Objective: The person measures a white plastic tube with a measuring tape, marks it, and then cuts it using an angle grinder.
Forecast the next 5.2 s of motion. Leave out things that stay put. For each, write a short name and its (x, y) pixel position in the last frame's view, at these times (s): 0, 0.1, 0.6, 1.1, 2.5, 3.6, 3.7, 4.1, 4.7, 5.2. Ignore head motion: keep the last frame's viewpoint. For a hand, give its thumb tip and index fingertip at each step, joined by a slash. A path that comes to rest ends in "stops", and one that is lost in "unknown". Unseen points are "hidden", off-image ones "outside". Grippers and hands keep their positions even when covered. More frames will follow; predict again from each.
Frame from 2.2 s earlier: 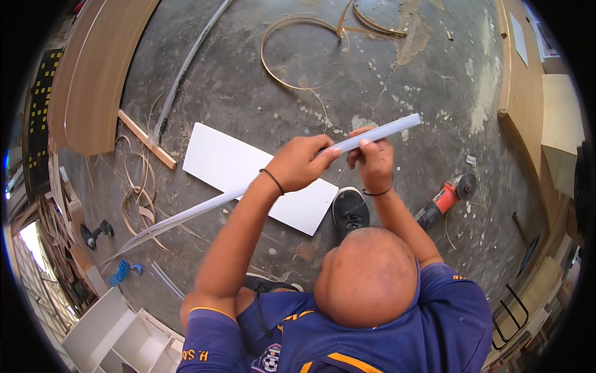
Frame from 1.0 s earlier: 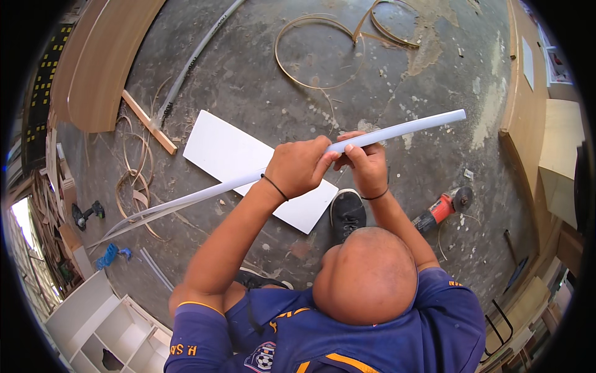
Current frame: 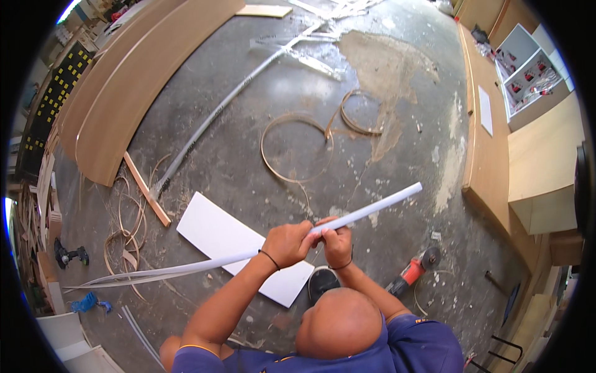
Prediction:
long white plastic tube: (242, 256) (245, 256) (234, 247) (230, 252) (231, 267) (237, 275) (237, 276) (240, 276) (245, 270) (222, 267)
left hand: (316, 234)/(309, 238) (319, 233)/(313, 237) (307, 228)/(294, 228) (299, 233)/(286, 234) (301, 247)/(292, 252) (318, 253)/(307, 262) (318, 253)/(307, 262) (317, 254)/(307, 261) (311, 256)/(301, 257) (275, 256)/(270, 255)
right hand: (324, 229)/(318, 224) (327, 228)/(321, 224) (330, 215)/(325, 207) (321, 217)/(320, 206) (332, 237)/(335, 234) (322, 251)/(333, 254) (323, 251)/(333, 252) (326, 251)/(334, 251) (331, 250)/(331, 245) (344, 237)/(341, 230)

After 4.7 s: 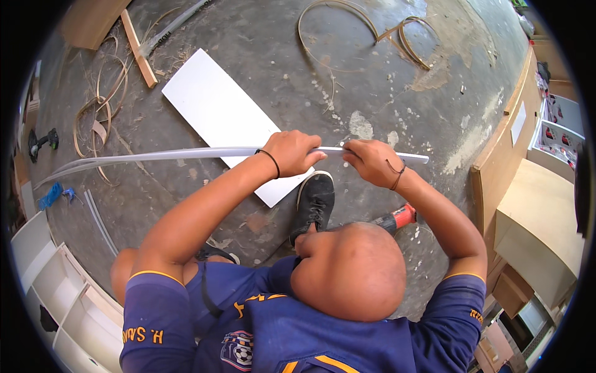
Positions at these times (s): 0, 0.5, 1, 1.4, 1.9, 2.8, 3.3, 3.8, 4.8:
long white plastic tube: (237, 151) (208, 142) (207, 151) (218, 158) (226, 159) (226, 160) (229, 160) (221, 159) (220, 155)
left hand: (323, 156)/(309, 152) (279, 142)/(271, 140) (295, 153)/(284, 148) (304, 160)/(292, 157) (308, 161)/(299, 156) (306, 162)/(293, 157) (308, 161)/(295, 156) (297, 159)/(282, 155) (294, 152)/(280, 151)
right hand: (349, 157)/(350, 152) (367, 149)/(366, 140) (321, 152)/(322, 145) (323, 160)/(324, 156) (320, 161)/(320, 154) (316, 161)/(319, 156) (321, 161)/(325, 155) (324, 158)/(329, 155) (326, 150)/(330, 146)

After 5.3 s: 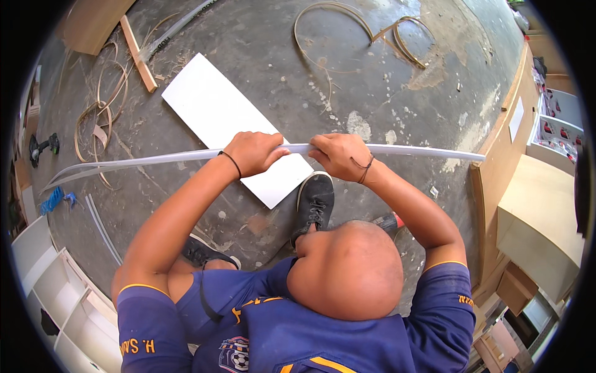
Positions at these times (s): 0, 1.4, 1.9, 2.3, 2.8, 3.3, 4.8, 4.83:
long white plastic tube: (296, 148) (218, 158) (210, 153) (219, 159) (220, 159) (203, 149) (221, 157) (220, 155)

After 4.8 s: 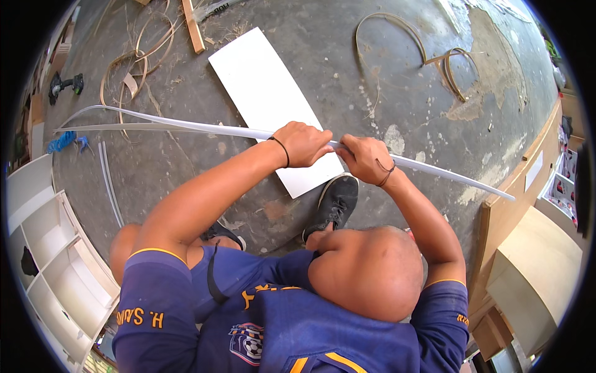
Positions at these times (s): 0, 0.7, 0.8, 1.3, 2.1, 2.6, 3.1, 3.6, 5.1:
long white plastic tube: (261, 134) (253, 133) (262, 136) (308, 131) (331, 141) (331, 145) (328, 149) (338, 147) (336, 149)
left hand: (329, 150)/(318, 143) (325, 148)/(310, 141) (332, 151)/(317, 144) (296, 135)/(286, 129) (321, 142)/(307, 136) (322, 148)/(310, 142) (324, 151)/(314, 146) stops
right hand: (341, 154)/(346, 150) (353, 152)/(354, 148) (345, 153)/(346, 149) (371, 149)/(371, 143) (349, 149)/(351, 145) (342, 151)/(348, 150) (336, 154)/(338, 152) (350, 155)/(352, 152) (347, 155)/(353, 152)

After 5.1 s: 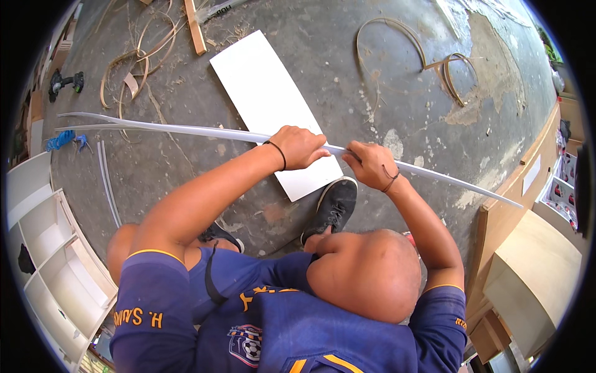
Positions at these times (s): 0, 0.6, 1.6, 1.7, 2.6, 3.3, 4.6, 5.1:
left hand: (326, 153)/(312, 147) (322, 144)/(307, 140) (327, 154)/(314, 150) (326, 155)/(314, 150) (326, 153)/(314, 148) (323, 149)/(310, 143) (319, 144)/(303, 141) (324, 147)/(310, 143)
right hand: (346, 157)/(352, 154) (343, 148)/(351, 145) (348, 154)/(347, 151) (347, 156)/(348, 152) (358, 156)/(355, 148) (345, 151)/(352, 150) (347, 146)/(351, 143) (338, 149)/(342, 146)

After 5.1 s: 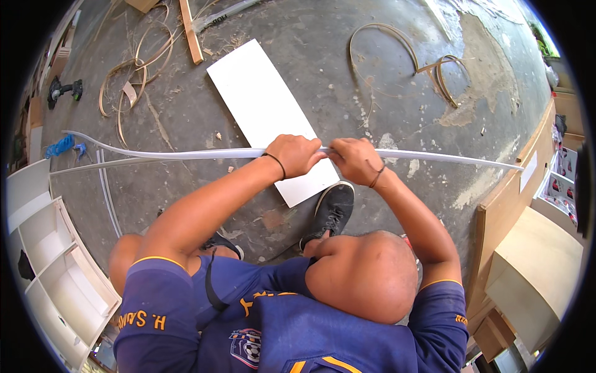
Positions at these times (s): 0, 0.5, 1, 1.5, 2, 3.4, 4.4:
long white plastic tube: (325, 151) (317, 141) (322, 145) (325, 140) (322, 146) (315, 134) (320, 145)
left hand: (321, 154)/(308, 150) (306, 145)/(294, 141) (314, 151)/(302, 147) (315, 144)/(304, 139) (314, 150)/(301, 146) (299, 137)/(286, 134) (314, 152)/(305, 147)
right hand: (335, 155)/(338, 152) (340, 145)/(346, 142) (331, 150)/(336, 147) (340, 145)/(340, 141) (334, 151)/(339, 148) (354, 140)/(354, 134) (329, 150)/(331, 147)

